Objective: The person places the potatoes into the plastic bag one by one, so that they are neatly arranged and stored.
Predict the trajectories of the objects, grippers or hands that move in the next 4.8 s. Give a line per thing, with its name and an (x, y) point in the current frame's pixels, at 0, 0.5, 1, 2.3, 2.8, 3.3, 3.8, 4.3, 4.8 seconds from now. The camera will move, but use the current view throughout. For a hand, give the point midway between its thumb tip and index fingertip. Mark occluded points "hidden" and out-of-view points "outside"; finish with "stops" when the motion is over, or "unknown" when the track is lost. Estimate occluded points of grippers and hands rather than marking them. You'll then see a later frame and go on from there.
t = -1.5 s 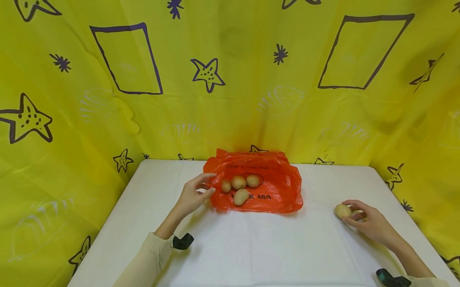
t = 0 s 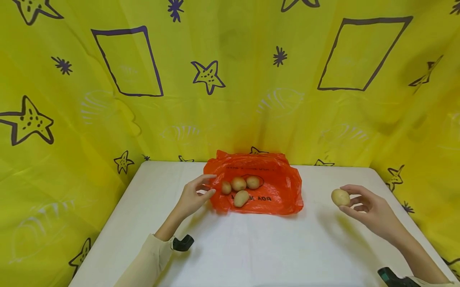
small pale yellow potato: (341, 198) (333, 199) (320, 200) (279, 194) (265, 194) (260, 193) (257, 194) stops
right hand: (345, 200) (338, 202) (325, 202) (282, 197) (268, 196) (262, 195) (260, 195) stops

